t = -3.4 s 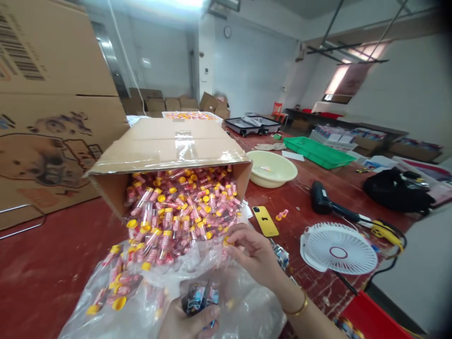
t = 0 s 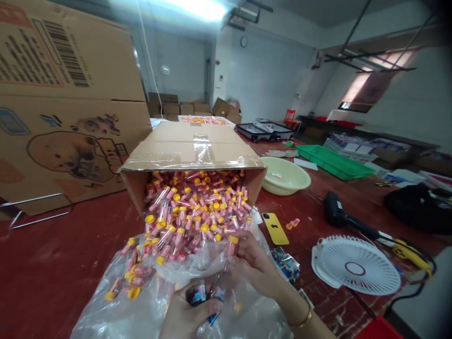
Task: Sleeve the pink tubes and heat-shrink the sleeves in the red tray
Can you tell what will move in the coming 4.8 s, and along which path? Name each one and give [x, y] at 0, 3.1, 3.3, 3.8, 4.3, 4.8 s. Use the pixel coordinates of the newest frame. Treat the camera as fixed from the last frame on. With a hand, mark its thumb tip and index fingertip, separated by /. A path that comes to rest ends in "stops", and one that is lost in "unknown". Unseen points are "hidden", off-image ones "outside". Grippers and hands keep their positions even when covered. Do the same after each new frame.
stack of blue printed shrink sleeves: [204, 298] hidden hidden [199, 305] [203, 309] [207, 313]
pink tube with yellow cap: hidden hidden [201, 242] [228, 253] [226, 256] [220, 264]
right hand: [232, 260]/[232, 239] [194, 248]/[185, 247] [202, 244]/[198, 236] [228, 262]/[231, 245] [220, 267]/[228, 257] [215, 283]/[218, 274]

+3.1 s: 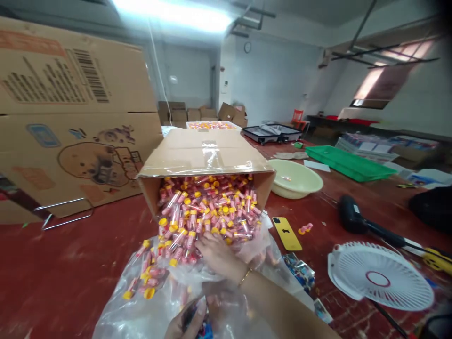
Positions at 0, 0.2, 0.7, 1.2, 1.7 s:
stack of blue printed shrink sleeves: hidden hidden [212, 308] [217, 312] [220, 316]
pink tube with yellow cap: hidden [212, 245] [239, 257] [237, 259] [231, 267]
right hand: [205, 251]/[197, 250] [212, 247]/[209, 239] [240, 266]/[242, 249] [232, 271]/[239, 260] [227, 286]/[231, 277]

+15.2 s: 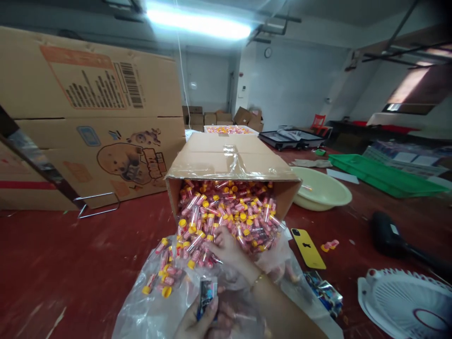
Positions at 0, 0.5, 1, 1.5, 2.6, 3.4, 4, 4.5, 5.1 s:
stack of blue printed shrink sleeves: hidden [209, 309] [232, 325] outside [240, 316] [244, 320] [247, 323] [242, 319] [242, 322]
pink tube with yellow cap: hidden [230, 259] [257, 297] [253, 295] [283, 290] [284, 276] [276, 298] [271, 281] [277, 279]
right hand: [207, 247]/[215, 237] [230, 261]/[234, 251] [245, 310]/[251, 299] [239, 328]/[248, 296] [277, 270]/[278, 277] [275, 282]/[287, 280] [258, 308]/[265, 309] [268, 278]/[267, 273] [271, 291]/[282, 282]

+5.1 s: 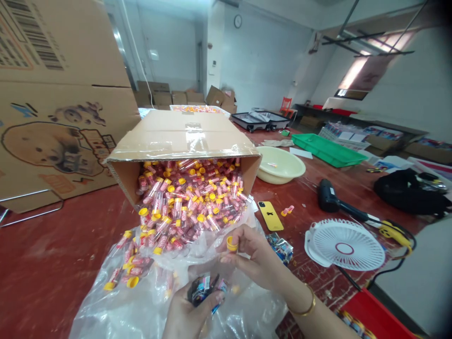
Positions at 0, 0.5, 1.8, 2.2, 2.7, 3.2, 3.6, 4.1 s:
pink tube with yellow cap: [232, 248] [227, 260] [235, 254] [220, 246] [227, 258] [239, 246] [235, 256] [230, 249]
left hand: [223, 291]/[218, 284] [225, 288]/[223, 288] [219, 288]/[218, 293] [223, 297]/[218, 293] [218, 277]/[222, 281] [214, 266]/[215, 268] [216, 279]/[220, 291] [220, 294]/[219, 291]
right hand: [225, 259]/[236, 249] [223, 253]/[234, 245] [221, 265]/[231, 253] [214, 258]/[220, 251] [226, 247]/[236, 247] [236, 247]/[243, 246] [214, 271]/[232, 259] [230, 259]/[229, 254]

